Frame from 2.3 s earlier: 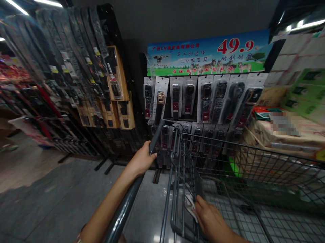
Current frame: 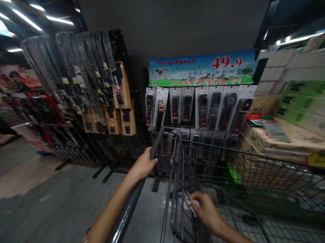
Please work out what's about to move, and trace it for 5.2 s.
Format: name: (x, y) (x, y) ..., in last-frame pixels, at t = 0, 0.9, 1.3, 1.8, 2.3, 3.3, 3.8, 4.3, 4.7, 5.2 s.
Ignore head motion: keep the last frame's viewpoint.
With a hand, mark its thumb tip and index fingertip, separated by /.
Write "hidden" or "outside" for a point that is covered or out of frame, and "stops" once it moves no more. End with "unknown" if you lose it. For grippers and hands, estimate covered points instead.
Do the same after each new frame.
crumpled white wipe: (193, 206) (190, 206) (204, 208) (193, 198) (186, 185) (192, 191) (195, 194) (190, 188) (185, 179) (192, 190)
right hand: (193, 203)/(189, 201) (194, 207)/(192, 211) (209, 207)/(206, 208) (194, 199)/(191, 200) (186, 184)/(182, 187) (206, 206)/(198, 205) (194, 193)/(191, 196) (190, 187)/(187, 190) (186, 176)/(183, 179) (193, 189)/(190, 191)

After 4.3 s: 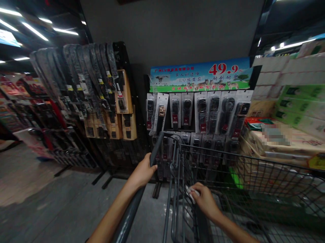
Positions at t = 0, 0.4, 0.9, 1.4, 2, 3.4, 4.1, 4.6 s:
crumpled white wipe: (191, 193) (186, 183) (193, 196) (195, 199) (195, 193) (189, 184) (195, 193) (202, 198)
right hand: (191, 192)/(189, 196) (187, 181)/(184, 184) (195, 194)/(192, 197) (200, 200)/(194, 200) (196, 191)/(193, 192) (190, 182)/(187, 184) (195, 190)/(194, 192) (205, 196)/(203, 196)

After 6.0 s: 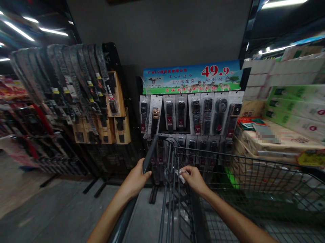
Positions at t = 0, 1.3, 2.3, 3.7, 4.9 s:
crumpled white wipe: (181, 175) (196, 192) (187, 179) (185, 175) (183, 167)
right hand: (181, 174)/(179, 174) (200, 191)/(196, 191) (187, 179)/(185, 179) (186, 176)/(183, 175) (183, 168)/(181, 167)

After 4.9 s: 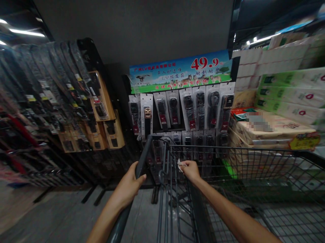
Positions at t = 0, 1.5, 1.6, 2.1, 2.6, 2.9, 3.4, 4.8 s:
crumpled white wipe: (180, 165) (187, 169) (187, 168) (184, 168) (176, 157) (179, 162) (185, 170) (177, 144)
right hand: (180, 167)/(178, 165) (190, 171)/(186, 170) (188, 170)/(184, 168) (185, 171)/(181, 169) (178, 160)/(174, 159) (182, 165)/(177, 164) (187, 172)/(182, 171) (180, 147)/(174, 146)

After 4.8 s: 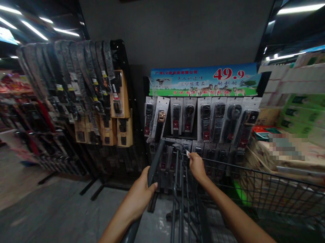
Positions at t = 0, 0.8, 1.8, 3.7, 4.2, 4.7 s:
crumpled white wipe: (188, 154) (188, 158) (188, 153) hidden outside outside
left hand: (157, 182)/(156, 168) (158, 182)/(156, 169) (156, 182)/(155, 168) outside/(139, 225) outside/(142, 227) outside/(140, 231)
right hand: (191, 157)/(185, 156) (191, 163)/(186, 164) (192, 157)/(187, 158) unknown

